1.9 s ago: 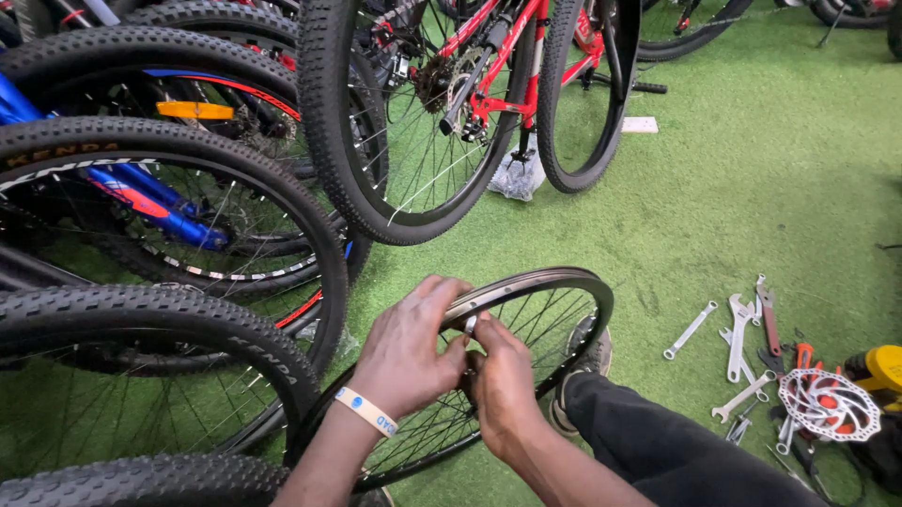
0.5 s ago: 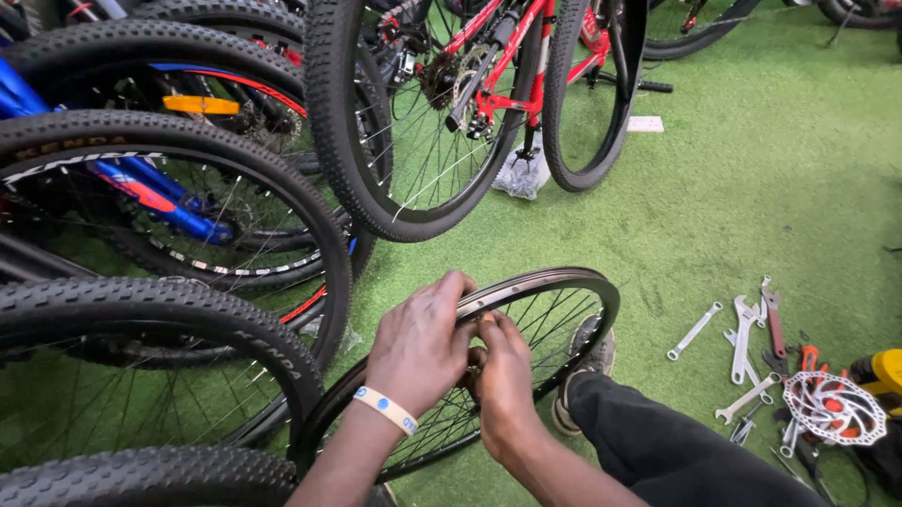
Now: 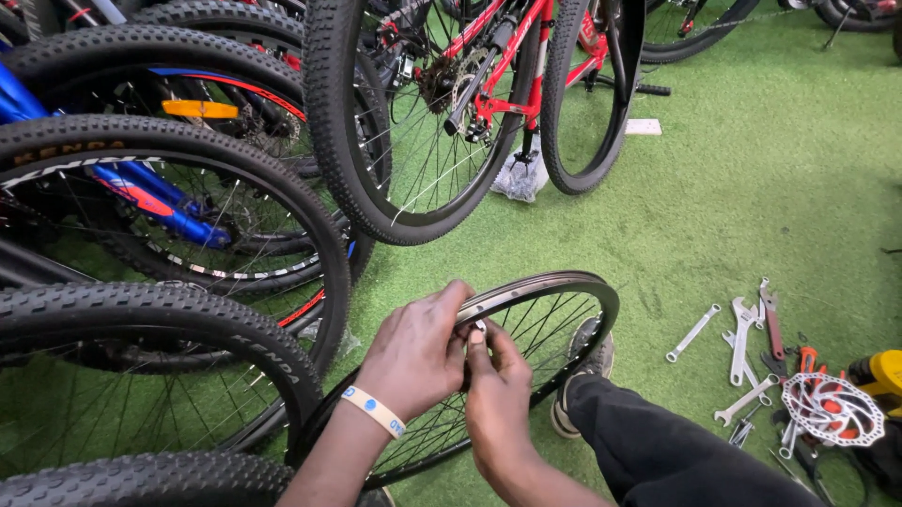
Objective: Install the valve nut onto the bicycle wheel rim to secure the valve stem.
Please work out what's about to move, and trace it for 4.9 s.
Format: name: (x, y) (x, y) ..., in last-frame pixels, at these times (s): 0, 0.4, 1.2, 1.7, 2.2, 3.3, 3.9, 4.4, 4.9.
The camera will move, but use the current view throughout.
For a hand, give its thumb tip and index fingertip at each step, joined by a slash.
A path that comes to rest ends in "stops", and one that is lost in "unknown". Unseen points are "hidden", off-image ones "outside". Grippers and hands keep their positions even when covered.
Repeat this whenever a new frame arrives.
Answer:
black spoked wheel without tire: (465, 377) (464, 376) (460, 375) (464, 374) (460, 357) (463, 367) stops
small round silver spoke key: (478, 327) (478, 328) (496, 310) (489, 316) (464, 328) (462, 324) stops
left hand: (457, 336)/(465, 312) (469, 328)/(459, 310) (471, 317)/(448, 315) (466, 321)/(446, 318) (448, 327)/(451, 305) stops
right hand: (470, 339)/(456, 321) (479, 337)/(475, 322) (507, 313)/(504, 296) (504, 318)/(496, 306) (473, 321)/(467, 316) (469, 319)/(472, 303) (470, 328)/(472, 304) (469, 323)/(475, 306) (451, 335)/(448, 323)

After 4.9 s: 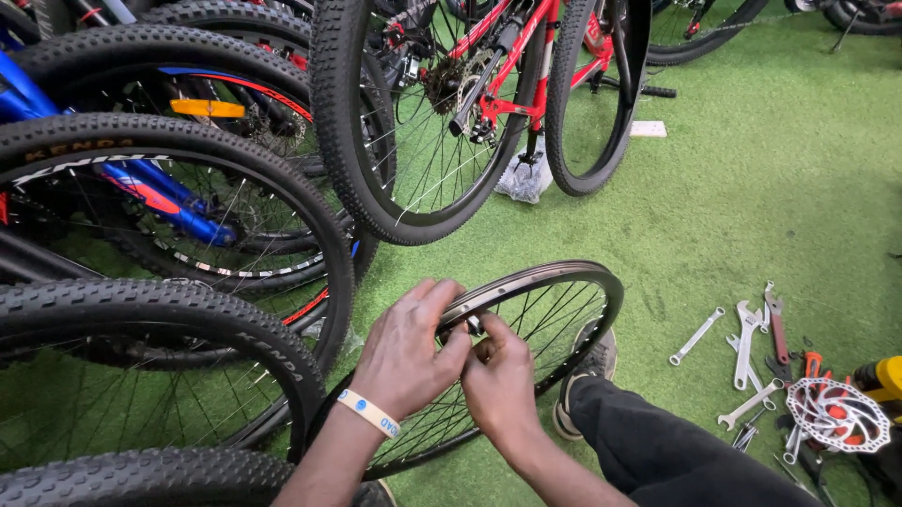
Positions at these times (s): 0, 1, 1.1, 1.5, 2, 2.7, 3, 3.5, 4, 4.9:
left hand: (459, 327)/(461, 303) (472, 324)/(468, 294) (476, 329)/(473, 299) (480, 326)/(465, 306) (481, 323)/(466, 310) (474, 335)/(485, 296) (457, 346)/(482, 299) (469, 336)/(468, 309) (474, 343)/(473, 305) (477, 334)/(470, 300)
right hand: (460, 338)/(456, 326) (483, 329)/(458, 323) (487, 321)/(464, 329) (493, 318)/(444, 335) (483, 337)/(468, 317) (497, 328)/(489, 317) (475, 331)/(469, 316) (491, 328)/(466, 335) (499, 323)/(491, 315) (501, 317)/(480, 325)

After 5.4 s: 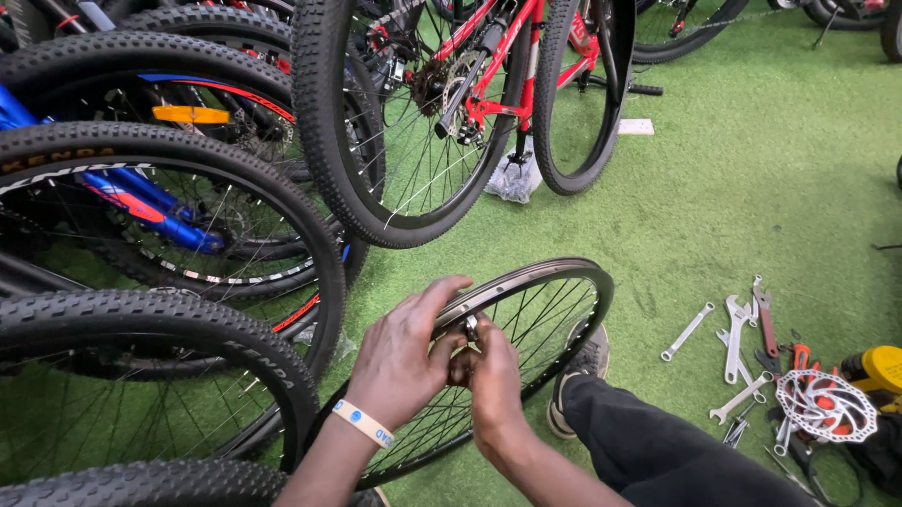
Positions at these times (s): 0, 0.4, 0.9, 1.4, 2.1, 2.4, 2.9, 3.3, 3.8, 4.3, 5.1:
left hand: (452, 338)/(469, 284) (435, 343)/(462, 298) (454, 336)/(459, 298) (457, 331)/(454, 303) (459, 338)/(450, 305) (454, 338)/(456, 306) (458, 340)/(449, 304) (440, 334)/(448, 293) (453, 335)/(452, 300) (442, 330)/(447, 300) (436, 331)/(439, 299)
right hand: (486, 324)/(453, 332) (462, 328)/(477, 309) (480, 324)/(477, 312) (469, 326)/(444, 323) (473, 320)/(452, 319) (473, 327)/(448, 322) (477, 322)/(474, 313) (452, 328)/(448, 322) (469, 326)/(472, 311) (455, 324)/(462, 307) (463, 318)/(440, 329)

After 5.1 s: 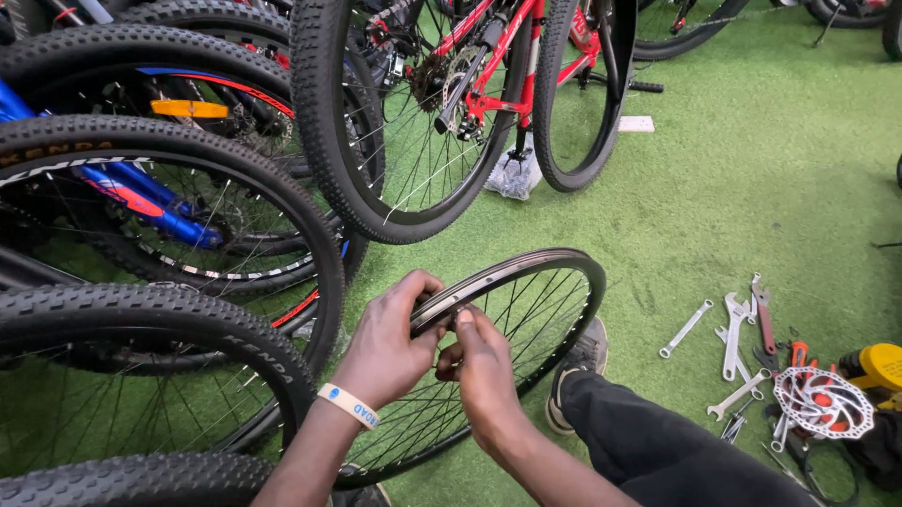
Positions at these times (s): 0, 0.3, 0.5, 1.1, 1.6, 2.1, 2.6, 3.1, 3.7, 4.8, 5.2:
small round silver spoke key: (461, 313) (471, 324) (492, 323) (472, 308) (460, 311) (461, 313) (458, 304) (452, 311) (439, 323) (449, 319) (447, 325)
left hand: (437, 328)/(441, 296) (431, 326)/(434, 295) (437, 318)/(426, 300) (450, 316)/(427, 305) (437, 325)/(442, 296) (435, 328)/(440, 299) (423, 321)/(434, 288) (434, 318)/(431, 296) (428, 329)/(431, 301) stops
right hand: (465, 316)/(441, 326) (459, 325)/(469, 313) (473, 319)/(490, 310) (458, 315)/(477, 294) (444, 316)/(473, 293) (451, 317)/(475, 294) (461, 310)/(448, 311) (442, 317)/(430, 321) (438, 346)/(453, 308) (436, 363)/(461, 305) (441, 347)/(464, 308)

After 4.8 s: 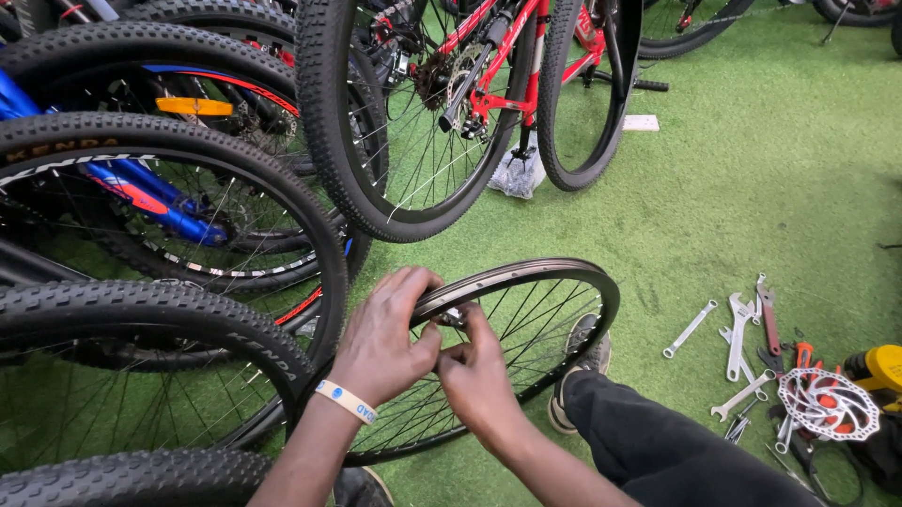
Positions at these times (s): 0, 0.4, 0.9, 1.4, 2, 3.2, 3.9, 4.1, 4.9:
small round silver spoke key: (451, 317) (449, 323) (455, 322) (456, 327) (459, 326) (450, 329) (452, 326) (458, 331) (460, 333)
left hand: (430, 327)/(438, 294) (434, 330)/(433, 300) (442, 328)/(437, 304) (444, 333)/(448, 299) (451, 327)/(439, 313) (440, 332)/(444, 302) (448, 327)/(439, 310) stops
right hand: (438, 360)/(463, 303) (443, 345)/(466, 307) (461, 321)/(456, 306) (470, 318)/(469, 312) (449, 330)/(440, 313) (450, 343)/(433, 323) (458, 329)/(439, 333) (463, 335)/(469, 315) (446, 351)/(464, 322)

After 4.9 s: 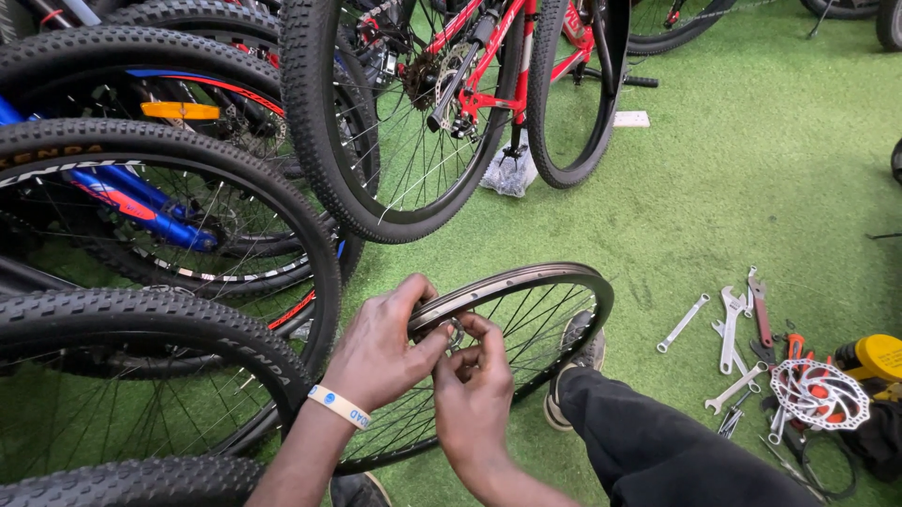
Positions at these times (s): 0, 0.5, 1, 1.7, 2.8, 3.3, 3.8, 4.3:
left hand: (444, 329)/(428, 310) (434, 325)/(442, 299) (445, 328)/(439, 298) (427, 338)/(447, 296) (443, 319)/(424, 309) (426, 337)/(432, 310) (429, 344)/(434, 316) (442, 335)/(432, 308)
right hand: (441, 351)/(458, 322) (438, 342)/(432, 315) (435, 337)/(456, 305) (446, 323)/(432, 319) (448, 332)/(435, 319) (450, 333)/(447, 312) (449, 332)/(438, 321) (447, 335)/(453, 322)

